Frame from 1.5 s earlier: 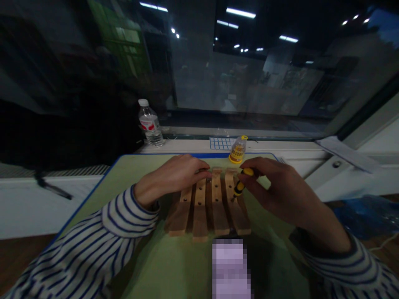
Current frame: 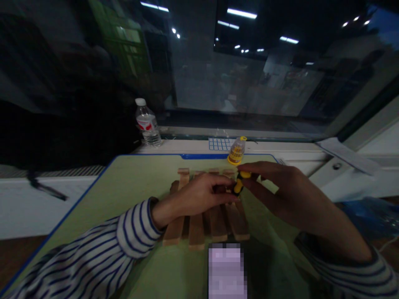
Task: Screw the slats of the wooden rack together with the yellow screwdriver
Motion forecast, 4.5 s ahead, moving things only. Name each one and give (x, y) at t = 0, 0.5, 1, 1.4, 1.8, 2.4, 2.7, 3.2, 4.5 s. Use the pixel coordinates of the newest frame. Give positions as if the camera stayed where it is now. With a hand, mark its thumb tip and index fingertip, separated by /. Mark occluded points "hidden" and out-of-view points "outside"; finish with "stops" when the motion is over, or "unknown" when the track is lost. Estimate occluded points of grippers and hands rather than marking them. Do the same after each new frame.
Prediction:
left hand: (238, 199)/(235, 198) (238, 198)/(237, 196) (238, 198)/(241, 192) (237, 199)/(236, 197) (235, 197)/(240, 199) (236, 199)/(239, 196) (235, 199)/(237, 200) (236, 199)/(238, 198) (209, 186)/(213, 170)
right hand: (247, 183)/(234, 174) (245, 184)/(236, 178) (242, 184)/(239, 179) (248, 186)/(234, 173) (247, 185)/(237, 173) (245, 188)/(235, 171) (245, 188)/(234, 175) (243, 186)/(236, 175) (260, 189)/(240, 173)

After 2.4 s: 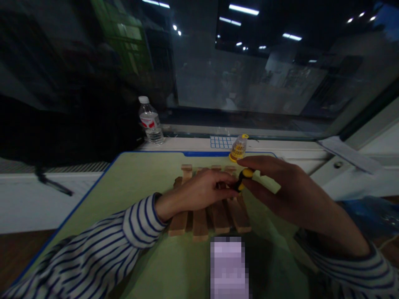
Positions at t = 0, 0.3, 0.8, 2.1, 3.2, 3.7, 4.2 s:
left hand: (238, 195)/(240, 192) (237, 194)/(238, 196) (237, 195)/(239, 194) (211, 183)/(215, 167) unknown
right hand: (247, 183)/(237, 167) (247, 183)/(236, 171) (245, 182)/(238, 171) (261, 185)/(242, 169) (267, 190)/(253, 171) (256, 189)/(240, 163) (249, 183)/(239, 171)

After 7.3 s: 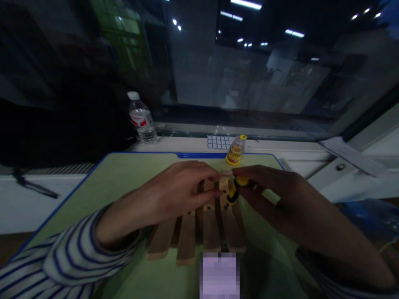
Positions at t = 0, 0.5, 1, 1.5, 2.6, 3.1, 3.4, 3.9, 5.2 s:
left hand: (219, 191)/(219, 182) (235, 204)/(230, 193) (235, 207)/(230, 199) (235, 207)/(230, 200) (232, 207)/(232, 206) (233, 208)/(230, 204) (233, 207)/(233, 204) (231, 205)/(234, 205) (230, 205)/(235, 207)
right hand: (245, 194)/(226, 176) (243, 193)/(224, 180) (240, 193)/(231, 184) (238, 192)/(235, 184) (243, 195)/(235, 189) (242, 201)/(229, 186) (243, 197)/(231, 193) (239, 195)/(236, 190) (238, 197)/(233, 189)

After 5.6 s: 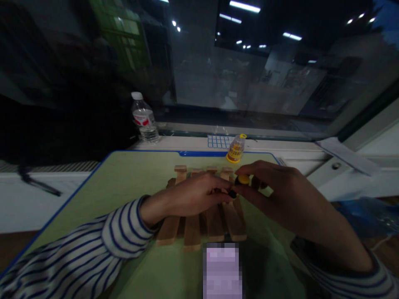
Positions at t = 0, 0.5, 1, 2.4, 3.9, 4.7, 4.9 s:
left hand: (231, 198)/(235, 201) (233, 199)/(232, 198) (233, 199)/(233, 197) (213, 185)/(210, 169) (216, 173)/(220, 160) (205, 168)/(221, 166) (214, 179)/(222, 169)
right hand: (237, 189)/(235, 181) (241, 190)/(232, 169) (243, 188)/(233, 184) (243, 186)/(235, 180) (240, 188)/(231, 174) stops

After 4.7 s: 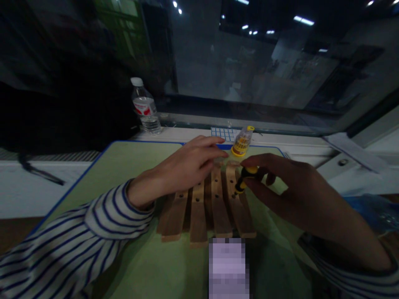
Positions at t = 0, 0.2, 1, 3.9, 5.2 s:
left hand: (212, 161)/(228, 159) (221, 172)/(229, 162) (221, 174)/(227, 163) (218, 191)/(232, 190) (244, 189)/(238, 190)
right hand: (253, 184)/(242, 171) (255, 183)/(242, 169) (251, 180)/(247, 169) (250, 177)/(247, 169) (260, 173)/(245, 165)

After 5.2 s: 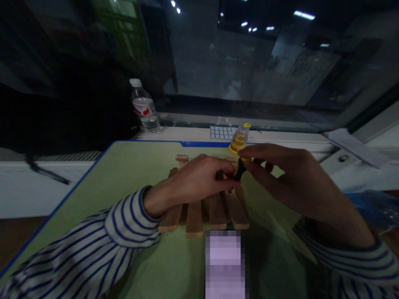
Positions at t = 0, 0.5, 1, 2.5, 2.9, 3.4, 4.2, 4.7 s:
right hand: (252, 167)/(238, 160) (253, 166)/(239, 164) (250, 173)/(244, 169) (256, 173)/(240, 168) (255, 173)/(238, 166) (251, 173)/(241, 170) (245, 175)/(240, 168) (251, 175)/(237, 167)

